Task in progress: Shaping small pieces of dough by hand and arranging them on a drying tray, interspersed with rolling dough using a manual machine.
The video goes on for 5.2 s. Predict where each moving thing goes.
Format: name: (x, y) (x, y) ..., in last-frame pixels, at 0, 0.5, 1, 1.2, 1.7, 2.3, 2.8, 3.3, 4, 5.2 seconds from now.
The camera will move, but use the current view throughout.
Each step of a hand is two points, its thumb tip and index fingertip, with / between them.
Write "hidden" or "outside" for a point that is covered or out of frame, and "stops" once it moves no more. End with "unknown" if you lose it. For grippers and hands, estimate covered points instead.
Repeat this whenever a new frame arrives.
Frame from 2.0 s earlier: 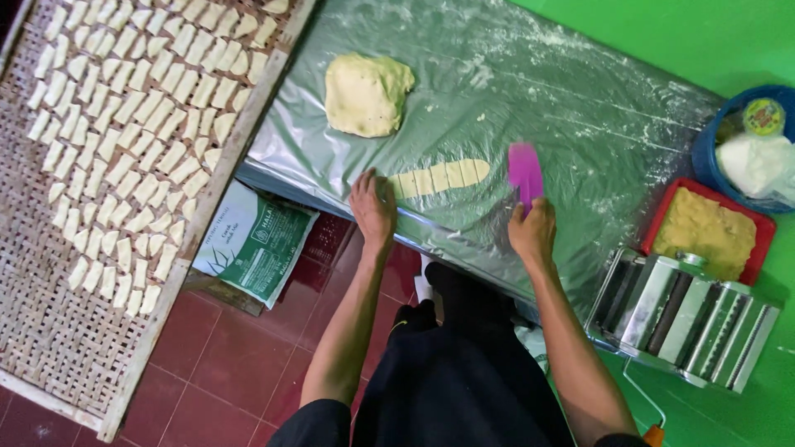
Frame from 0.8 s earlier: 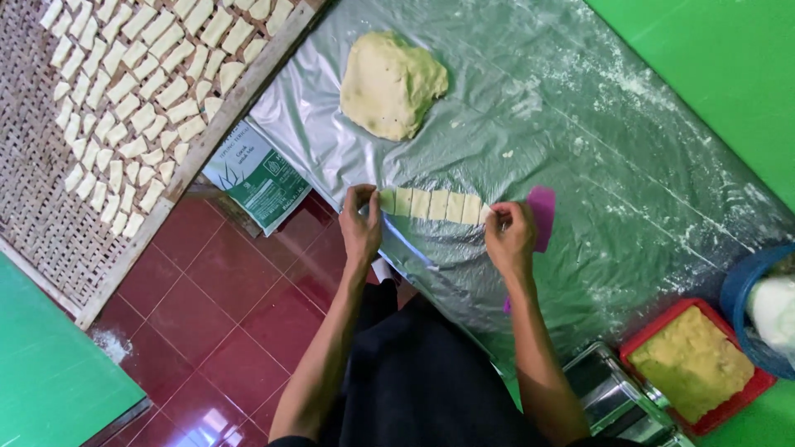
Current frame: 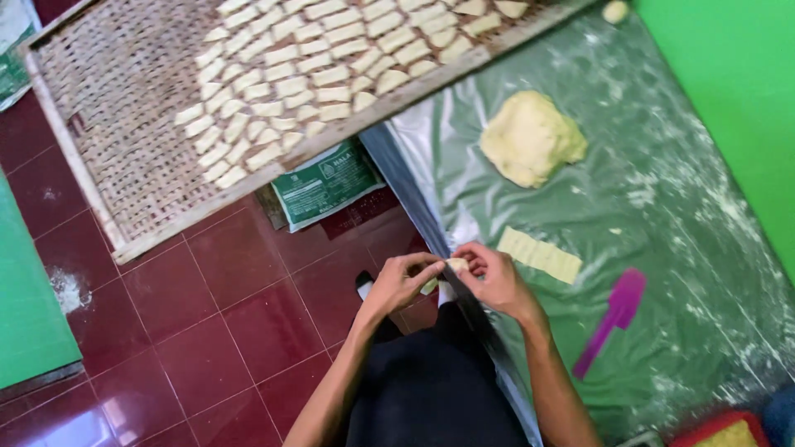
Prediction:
rounded dough end piece: (429, 286) (241, 281) hidden hidden hidden hidden hidden (109, 96) (149, 82) (142, 70)
rounded dough end piece: (457, 264) (265, 265) (183, 183) (167, 132) (160, 103) (162, 105) (148, 88) stops
left hand: (440, 270)/(442, 265) (244, 274)/(249, 266) (162, 192)/(166, 189) (155, 142)/(158, 142) (143, 107)/(149, 113) (144, 113)/(144, 114) (111, 115)/(118, 113) (116, 113)/(121, 79) (146, 91)/(137, 67) (234, 146)/(245, 140)
right hand: (460, 274)/(455, 257) (260, 272)/(254, 263) (183, 192)/(180, 170) (170, 140)/(168, 124) (162, 104)/(162, 98) (168, 103)/(172, 106) (170, 99)/(167, 94) (111, 99)/(120, 94) (167, 89)/(162, 81) (350, 207)/(355, 201)

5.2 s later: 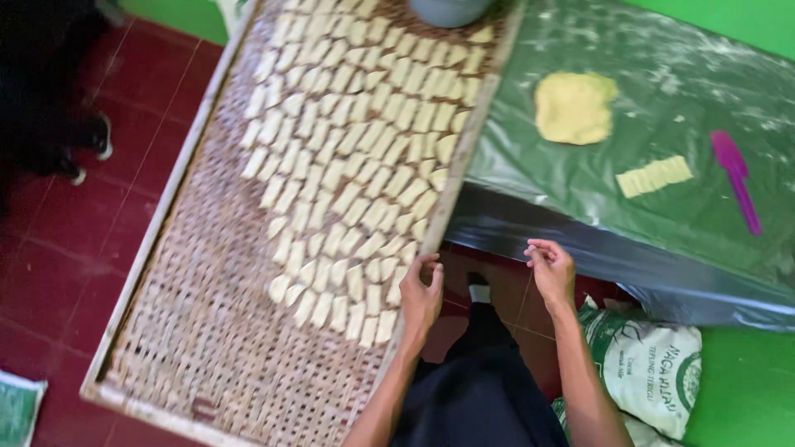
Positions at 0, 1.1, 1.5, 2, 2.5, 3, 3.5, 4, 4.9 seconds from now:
rectangular dough piece: (626, 185) (640, 177) (653, 167) (681, 150) (587, 233) hidden hidden hidden (238, 261)
rectangular dough piece: (679, 169) (675, 168) (679, 165) (727, 157) (602, 203) (383, 267) (246, 276) (239, 285) hidden
left hand: (437, 268)/(438, 258) (640, 169)/(638, 170) (657, 166)/(656, 161) (685, 140)/(679, 137) (600, 211)/(594, 210) (381, 280)/(374, 280) (234, 291)/(239, 293) (228, 301)/(227, 301) (228, 264)/(216, 258)
right hand: (531, 250)/(529, 242) (691, 161)/(700, 156) (696, 160)/(697, 156) (751, 146)/(751, 139) (622, 205)/(605, 195) (384, 268)/(366, 259) (251, 275)/(245, 267) (250, 275)/(248, 274) (244, 261)/(242, 254)

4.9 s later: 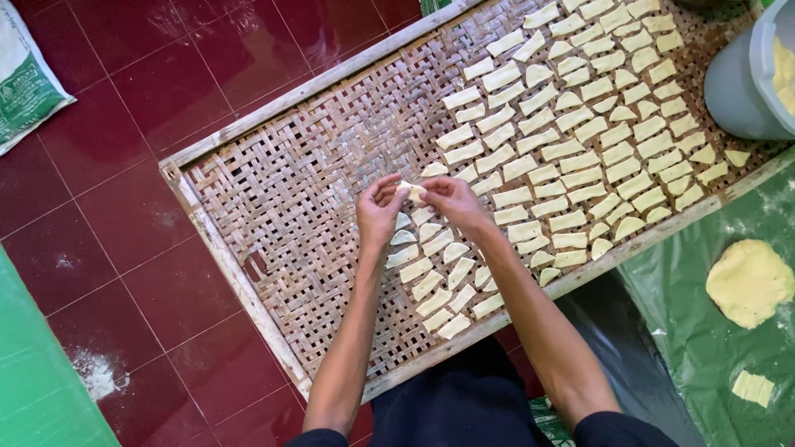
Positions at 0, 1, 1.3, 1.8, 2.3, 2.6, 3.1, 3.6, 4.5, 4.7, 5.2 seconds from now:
rectangular dough piece: (765, 392) (765, 392) (765, 392) (765, 392) (765, 392) (765, 392) (772, 373) (764, 371) outside (794, 425) (739, 377)
rectangular dough piece: (743, 385) (743, 385) (743, 385) (743, 385) (743, 385) (743, 385) (746, 363) (749, 369) (789, 386) (780, 398) (664, 362)
left hand: (409, 192)/(397, 175) (395, 184)/(393, 175) (395, 185)/(393, 177) (479, 250)/(477, 246) (631, 323)/(624, 325) (760, 370)/(749, 363) outside outside outside outside (764, 397)/(763, 385)
right hand: (421, 197)/(420, 189) (427, 187)/(427, 184) (435, 183)/(428, 181) (519, 267)/(518, 259) (690, 355)/(692, 348) outside outside outside outside outside outside

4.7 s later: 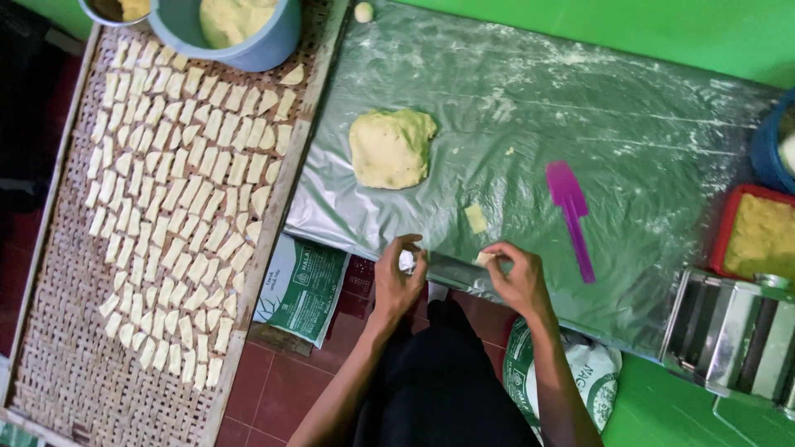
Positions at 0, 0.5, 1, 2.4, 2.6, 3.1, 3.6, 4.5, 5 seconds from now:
rectangular dough piece: (484, 258) (339, 284) (174, 333) (65, 306) (69, 306) (76, 309) (72, 302) (83, 305) (79, 299)
rectangular dough piece: (416, 261) (309, 309) (217, 350) (148, 373) (147, 374) (148, 378) (163, 374) (170, 375) (153, 377)
left hand: (423, 250)/(423, 236) (329, 298)/(330, 287) (172, 350)/(186, 342) (94, 373)/(106, 368) (93, 375)/(104, 370) (94, 379)/(106, 372) (112, 377)/(122, 371) (120, 379)/(129, 372) (102, 380)/(111, 373)
right hand: (490, 262)/(483, 255) (329, 280)/(329, 276) (147, 334)/(152, 328) (61, 314)/(61, 308) (68, 308)/(64, 300) (73, 306)/(77, 303) (77, 301)/(81, 297) (92, 296)/(98, 293) (93, 291)/(94, 286)

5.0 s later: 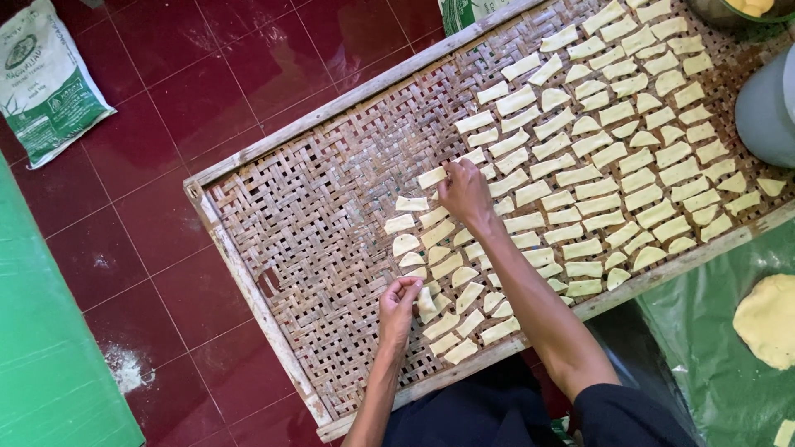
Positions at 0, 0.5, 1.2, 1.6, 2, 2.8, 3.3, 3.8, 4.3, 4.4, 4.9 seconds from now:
rectangular dough piece: (425, 300) (428, 298) (441, 207) (450, 150) (443, 135) (445, 139) (444, 141) (443, 144) (445, 142) (446, 141) (469, 144)
left hand: (420, 282)/(422, 278) (424, 280)/(425, 277) (445, 208)/(429, 191) (439, 156)/(433, 143) (435, 148)/(436, 140) (437, 139)/(437, 130) (433, 148)/(433, 139) (433, 151)/(430, 147) (437, 153)/(432, 138) (439, 152)/(436, 139) (464, 148)/(460, 129)
right hand: (448, 182)/(445, 173) (452, 181)/(446, 169) (453, 212)/(447, 204) (460, 152)/(458, 139) (456, 128)/(457, 123) (518, 188)/(517, 181) (514, 203)/(511, 198) (526, 227)/(521, 221) (505, 210)/(501, 205) (495, 199)/(491, 194) (477, 148)/(459, 151)

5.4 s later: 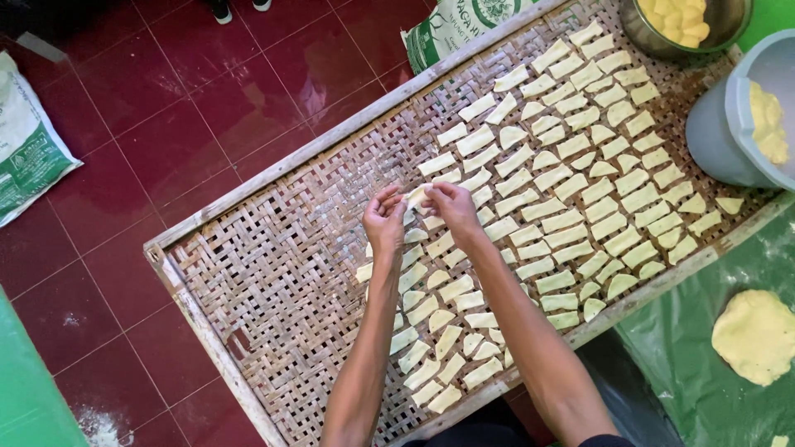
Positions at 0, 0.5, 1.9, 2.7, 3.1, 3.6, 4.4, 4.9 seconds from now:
rectangular dough piece: (416, 195) (407, 189) hidden hidden hidden (377, 211) (377, 211) hidden
rectangular dough piece: hidden hidden outside outside outside outside (509, 350) (341, 246)
left hand: (407, 203)/(396, 186) (398, 199)/(390, 186) outside outside outside outside (467, 322)/(454, 311) (342, 244)/(334, 234)
right hand: (426, 191)/(424, 189) (422, 183)/(420, 181) outside outside outside outside (489, 320)/(486, 309) (365, 235)/(361, 229)

